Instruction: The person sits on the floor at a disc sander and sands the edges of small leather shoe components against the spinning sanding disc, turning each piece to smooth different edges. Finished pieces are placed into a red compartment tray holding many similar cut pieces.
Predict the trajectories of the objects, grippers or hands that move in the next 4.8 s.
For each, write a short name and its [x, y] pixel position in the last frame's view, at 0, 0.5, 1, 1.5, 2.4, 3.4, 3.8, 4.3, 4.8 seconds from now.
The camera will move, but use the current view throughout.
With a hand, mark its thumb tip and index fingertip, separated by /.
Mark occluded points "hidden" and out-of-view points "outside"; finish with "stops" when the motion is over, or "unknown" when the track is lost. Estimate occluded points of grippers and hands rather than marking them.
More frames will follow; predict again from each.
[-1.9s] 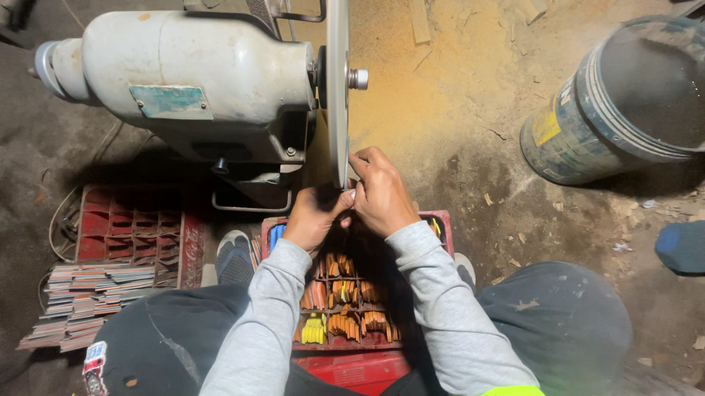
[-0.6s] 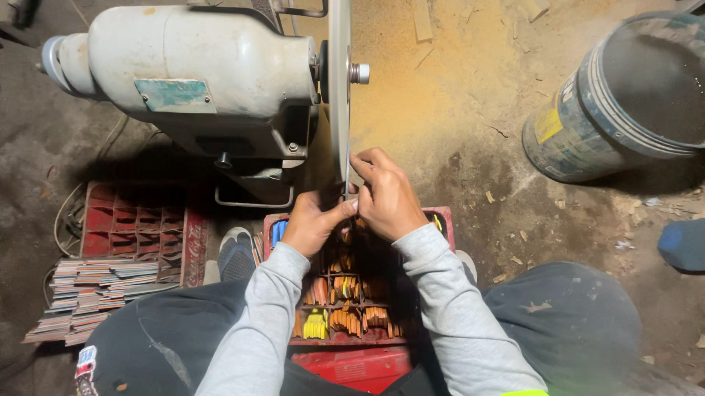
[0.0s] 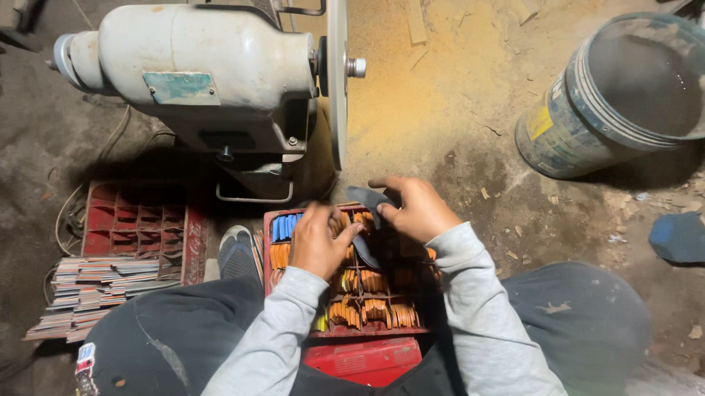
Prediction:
dark gray curved leather piece: [369, 199] [362, 190] [347, 176] [369, 198] [348, 157] [354, 181] [348, 153] [345, 185] [349, 156]
left hand: [360, 228]/[336, 219] [368, 231]/[359, 196] [358, 198]/[354, 184] [377, 238]/[355, 233] [356, 177]/[358, 178] [361, 204]/[362, 197] [352, 176]/[356, 180] [355, 209]/[357, 212] [356, 185]/[356, 189]
right hand: [384, 207]/[375, 182] [367, 205]/[380, 198] [369, 177]/[352, 152] [384, 206]/[374, 181] [369, 162]/[352, 139] [373, 180]/[364, 172] [366, 161]/[350, 139] [365, 191]/[354, 177] [368, 168]/[352, 148]

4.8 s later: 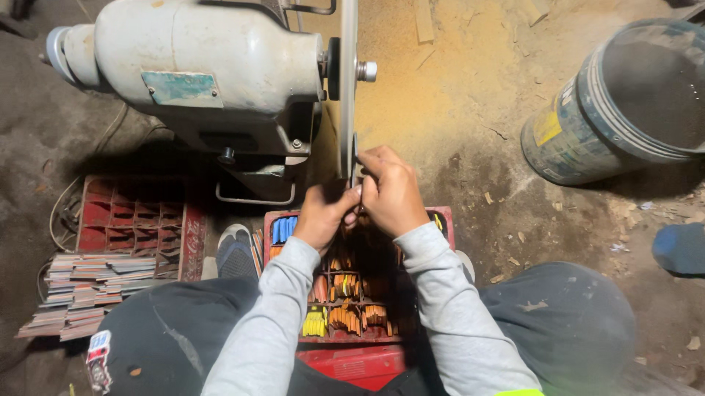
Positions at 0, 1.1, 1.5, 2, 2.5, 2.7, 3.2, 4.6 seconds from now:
dark gray curved leather piece: [355, 161] [353, 161] [351, 166] [357, 216] [366, 231] [371, 231] [381, 233] [357, 212]
left hand: [360, 191]/[360, 194] [360, 191]/[361, 193] [355, 194]/[355, 198] [342, 228]/[334, 212] [357, 238]/[357, 214] [358, 237]/[357, 209] [368, 242]/[369, 213] [350, 231]/[339, 221]
right hand: [374, 174]/[358, 153] [373, 174]/[361, 157] [369, 177]/[355, 159] [394, 209]/[382, 202] [386, 225]/[375, 215] [383, 246]/[374, 221] [390, 214]/[386, 225] [386, 221]/[367, 213]

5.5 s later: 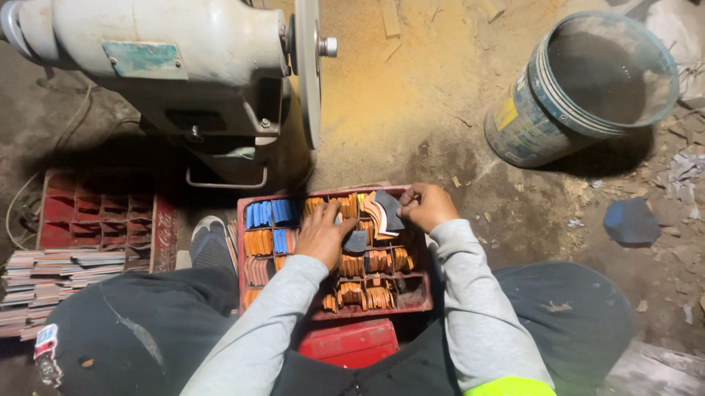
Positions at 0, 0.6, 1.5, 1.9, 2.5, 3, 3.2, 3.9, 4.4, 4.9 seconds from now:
dark gray curved leather piece: [355, 241] [352, 208] [319, 145] [319, 154] [319, 150] [319, 150] [317, 160] [320, 147] [318, 162] [325, 185]
left hand: [326, 243]/[355, 219] [348, 225]/[349, 198] [326, 166]/[327, 167] [324, 183]/[324, 180] [323, 173]/[327, 170] [322, 171]/[326, 177] [320, 186]/[325, 183] [324, 168]/[324, 174] [321, 188]/[325, 184] [321, 213]/[314, 193]
right hand: [400, 212]/[405, 205] [362, 207]/[370, 200] [339, 152]/[324, 129] [342, 167]/[324, 143] [334, 157]/[323, 131] [329, 157]/[320, 135] [331, 167]/[321, 146] [332, 148]/[323, 127] [329, 171]/[321, 148] [342, 203]/[328, 189]

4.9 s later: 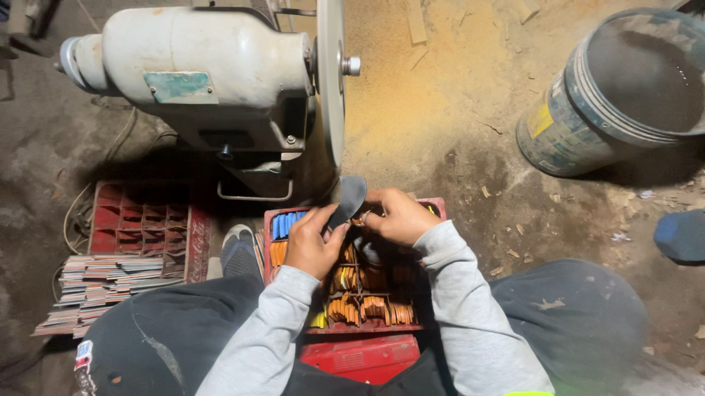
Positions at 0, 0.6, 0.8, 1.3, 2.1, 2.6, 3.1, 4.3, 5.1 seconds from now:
dark gray curved leather piece: [348, 199] [344, 160] [343, 172] [359, 210] [344, 158] [344, 192] [345, 160] [344, 154] [345, 200]
left hand: [344, 227]/[337, 207] [349, 180]/[351, 183] [347, 197]/[352, 195] [373, 240]/[357, 235] [348, 179]/[350, 180] [353, 211]/[342, 197] [349, 184]/[348, 177] [350, 181]/[351, 180] [342, 223]/[320, 194]
right hand: [365, 218]/[351, 202] [353, 166]/[344, 138] [353, 181]/[345, 154] [372, 215]/[362, 192] [367, 165]/[347, 143] [367, 191]/[355, 185] [362, 169]/[347, 150] [362, 165]/[347, 145] [376, 210]/[368, 212]

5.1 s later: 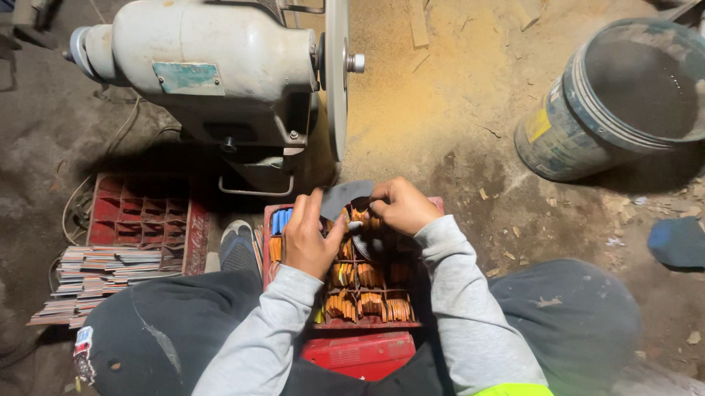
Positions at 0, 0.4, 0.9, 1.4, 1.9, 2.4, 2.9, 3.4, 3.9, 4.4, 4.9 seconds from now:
dark gray curved leather piece: [345, 196] [367, 200] [410, 212] [410, 222] [414, 221] hidden hidden hidden hidden hidden hidden
orange curved leather piece: [363, 247] [363, 247] [363, 247] [363, 247] [357, 237] [361, 198] [355, 180] [346, 141] [345, 157] [345, 151] [346, 137]
left hand: [341, 218]/[321, 189] [367, 223]/[363, 197] [366, 226]/[365, 219] [363, 230]/[360, 222] [355, 222]/[350, 218] [349, 220]/[337, 206] [365, 214]/[350, 184] [352, 183]/[350, 176] [351, 194]/[351, 186] [350, 187]/[348, 175] [350, 174]/[351, 169]
right hand: [375, 207]/[367, 209] [382, 205]/[370, 185] [419, 203]/[426, 202] [422, 221]/[428, 215] [365, 241]/[370, 224] [373, 211]/[375, 199] [369, 192]/[371, 167] [358, 161]/[349, 134] [366, 176]/[348, 157] [364, 171]/[349, 145] [362, 159]/[348, 134]

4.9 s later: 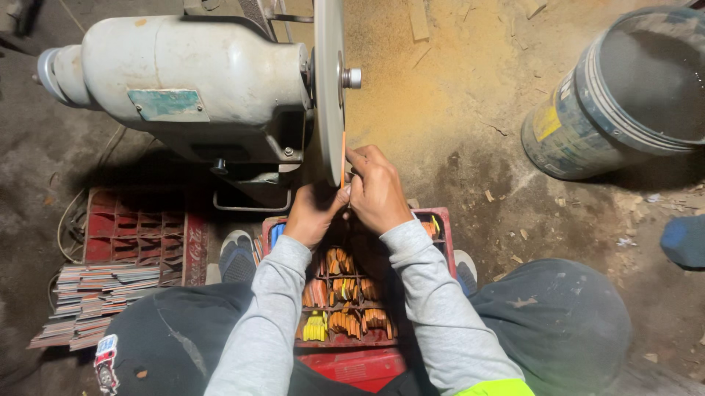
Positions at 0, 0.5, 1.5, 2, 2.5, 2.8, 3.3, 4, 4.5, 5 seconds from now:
orange curved leather piece: [344, 162] [343, 223] [344, 162] [347, 222] [357, 235] [359, 198] [343, 160] [354, 202] [343, 160] [343, 183]
left hand: [350, 190]/[350, 183] [347, 242]/[329, 216] [350, 189]/[352, 186] [354, 247]/[340, 226] [353, 242]/[332, 209] [359, 215]/[346, 202] [352, 185]/[353, 187] [349, 219]/[337, 206] [347, 182]/[351, 188] [349, 207]/[352, 210]
right hand: [362, 175]/[346, 148] [370, 226]/[353, 212] [359, 174]/[344, 152] [362, 237]/[349, 220] [376, 226]/[375, 210] [378, 186]/[365, 179] [366, 176]/[346, 151] [372, 200]/[359, 194] [360, 172]/[345, 151] [361, 193]/[348, 178]

